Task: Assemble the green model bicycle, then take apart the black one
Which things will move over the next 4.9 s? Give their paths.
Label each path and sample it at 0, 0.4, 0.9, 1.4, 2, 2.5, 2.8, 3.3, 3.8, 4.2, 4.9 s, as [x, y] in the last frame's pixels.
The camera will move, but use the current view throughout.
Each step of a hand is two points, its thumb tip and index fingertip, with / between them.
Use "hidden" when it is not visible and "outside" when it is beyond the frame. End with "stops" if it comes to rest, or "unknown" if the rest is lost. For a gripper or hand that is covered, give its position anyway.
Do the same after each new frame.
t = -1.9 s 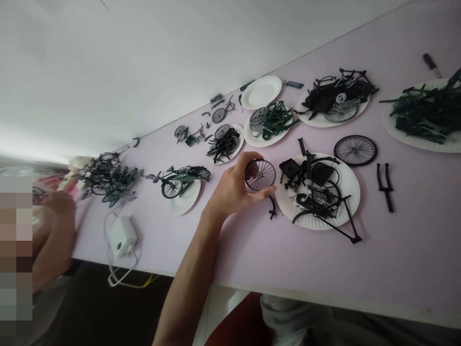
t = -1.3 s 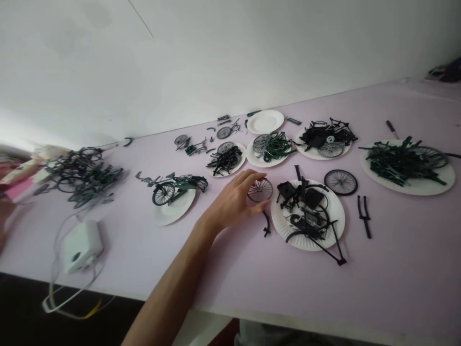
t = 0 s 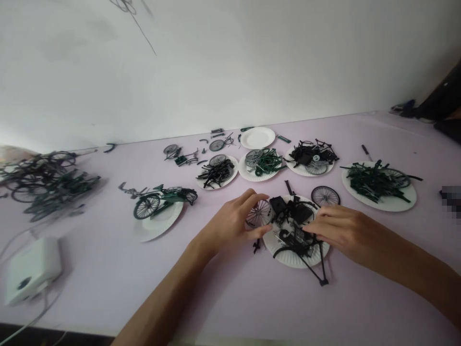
spoked model bicycle wheel with black tire: [259, 214] [260, 218] [263, 220] [285, 234] [290, 240] [289, 243] [290, 246] [292, 245] [291, 238] [298, 243] [298, 241]
left hand: [274, 226]/[270, 198] [276, 231]/[272, 200] [279, 232]/[277, 200] [304, 254]/[294, 208] [311, 263]/[302, 216] [310, 267]/[301, 219] [313, 271]/[300, 224] [310, 276]/[301, 225] [311, 265]/[295, 218] [311, 280]/[305, 219] [305, 275]/[304, 210]
right hand: [328, 229]/[303, 234] [330, 228]/[307, 228] [341, 216]/[323, 218] [309, 229]/[309, 224] [303, 246]/[307, 236] [301, 249]/[304, 238] [300, 250]/[304, 243] [301, 239]/[299, 238] [300, 236]/[313, 257] [305, 229]/[320, 250] [306, 233]/[291, 222]

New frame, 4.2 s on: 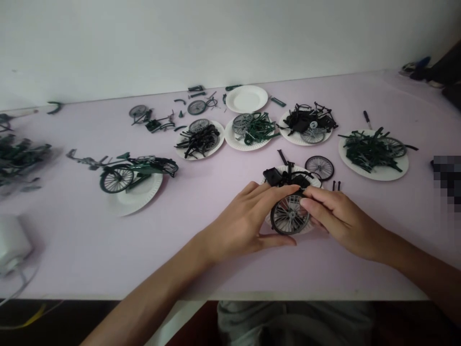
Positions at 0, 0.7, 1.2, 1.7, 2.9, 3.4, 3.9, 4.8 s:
spoked model bicycle wheel with black tire: [290, 213] [290, 211] [283, 216] [270, 200] [263, 192] [280, 206] [283, 213] [283, 213]
left hand: [301, 247]/[301, 189] [295, 242]/[300, 180] [304, 249]/[296, 195] [297, 232]/[274, 179] [291, 217]/[266, 172] [301, 243]/[284, 184] [297, 236]/[297, 193] [299, 238]/[294, 191]
right hand: [299, 200]/[312, 219] [299, 203]/[283, 193] [294, 212]/[312, 227] [294, 221]/[292, 221] [300, 214]/[293, 214] [296, 205]/[300, 199] [296, 207]/[298, 201] [296, 211]/[291, 195]

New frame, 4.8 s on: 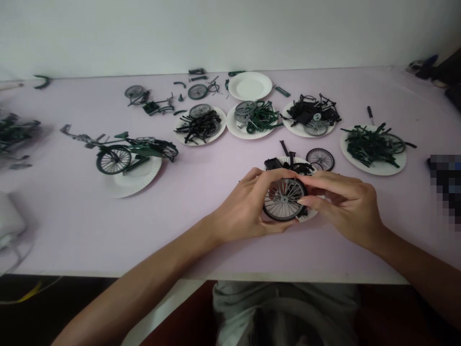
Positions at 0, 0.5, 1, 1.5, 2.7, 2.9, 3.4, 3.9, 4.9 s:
spoked model bicycle wheel with black tire: [285, 199] [285, 199] [282, 197] [282, 196] [279, 193] [281, 197] [275, 190] [259, 172] [265, 175]
left hand: [299, 223]/[297, 178] [298, 225]/[295, 177] [297, 234]/[291, 173] [297, 235]/[293, 173] [295, 230]/[291, 170] [298, 234]/[295, 175] [294, 218]/[284, 169] [281, 197]/[263, 149] [284, 201]/[270, 153]
right hand: [297, 198]/[293, 182] [297, 204]/[297, 179] [298, 217]/[298, 174] [299, 216]/[294, 176] [305, 193]/[295, 175] [302, 193]/[294, 189] [301, 196]/[295, 200] [295, 207]/[285, 202] [291, 206]/[279, 205]

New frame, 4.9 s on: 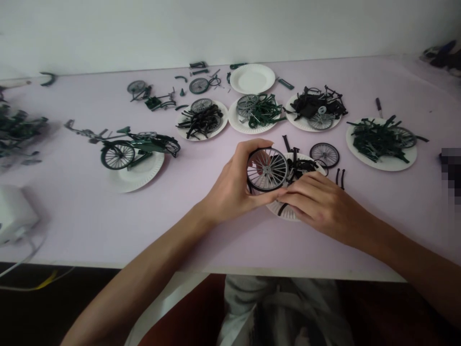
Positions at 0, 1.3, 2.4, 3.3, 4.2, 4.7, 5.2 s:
spoked model bicycle wheel with black tire: [267, 170] [283, 195] [286, 203] [292, 198] [316, 190] [334, 184] [365, 172]
left hand: [287, 196]/[273, 147] [296, 216]/[298, 180] [299, 229]/[305, 189] [305, 216]/[307, 183] [317, 220]/[327, 199] [329, 288]/[317, 261] outside/[288, 276]
right hand: [295, 202]/[282, 200] [297, 202]/[304, 192] [300, 206]/[307, 197] [296, 200]/[310, 197] unknown

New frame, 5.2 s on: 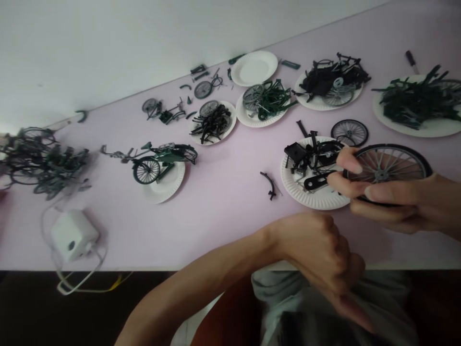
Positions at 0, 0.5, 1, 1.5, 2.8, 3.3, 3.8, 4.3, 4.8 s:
spoked model bicycle wheel with black tire: [419, 137] outside [411, 118] [378, 131] [361, 133] [371, 130] [385, 128] stops
black bicycle frame half with head tube: hidden hidden hidden hidden hidden hidden [286, 160] [316, 143] [357, 129]
left hand: outside/[330, 268] outside/[338, 284] outside/[342, 292] outside/[342, 291] outside/[347, 295] outside/[348, 327] outside/[347, 307] outside/[333, 294] [285, 173]/[285, 175]

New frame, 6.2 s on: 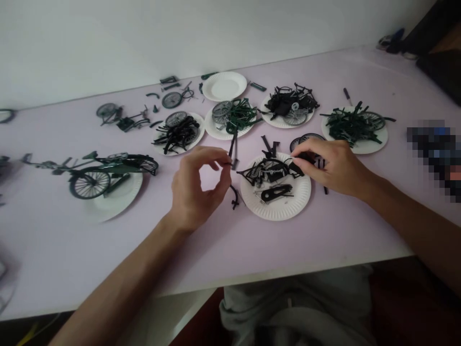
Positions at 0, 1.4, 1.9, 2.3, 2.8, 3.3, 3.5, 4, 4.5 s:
black triangular bicycle frame half: [228, 158] [243, 166] [231, 166] [248, 173] [230, 161] [231, 167] [226, 164] [224, 165] [229, 167]
black bicycle frame half with head tube: [306, 157] [299, 154] [276, 151] [279, 152] [278, 151] [279, 150] [268, 156] [266, 151] [274, 150]
left hand: [230, 170]/[222, 156] [242, 177]/[246, 177] [233, 177]/[233, 181] [238, 186]/[244, 186] [234, 168]/[229, 166] [234, 165]/[231, 168] [231, 160]/[225, 167] [232, 162]/[227, 169] [236, 166]/[230, 172]
right hand: [296, 161]/[291, 159] [291, 158]/[284, 159] [264, 155]/[263, 151] [268, 159]/[264, 155] [275, 146]/[266, 140] [274, 153]/[265, 153] [269, 160]/[259, 158] [260, 158]/[255, 162] [267, 155]/[259, 148]

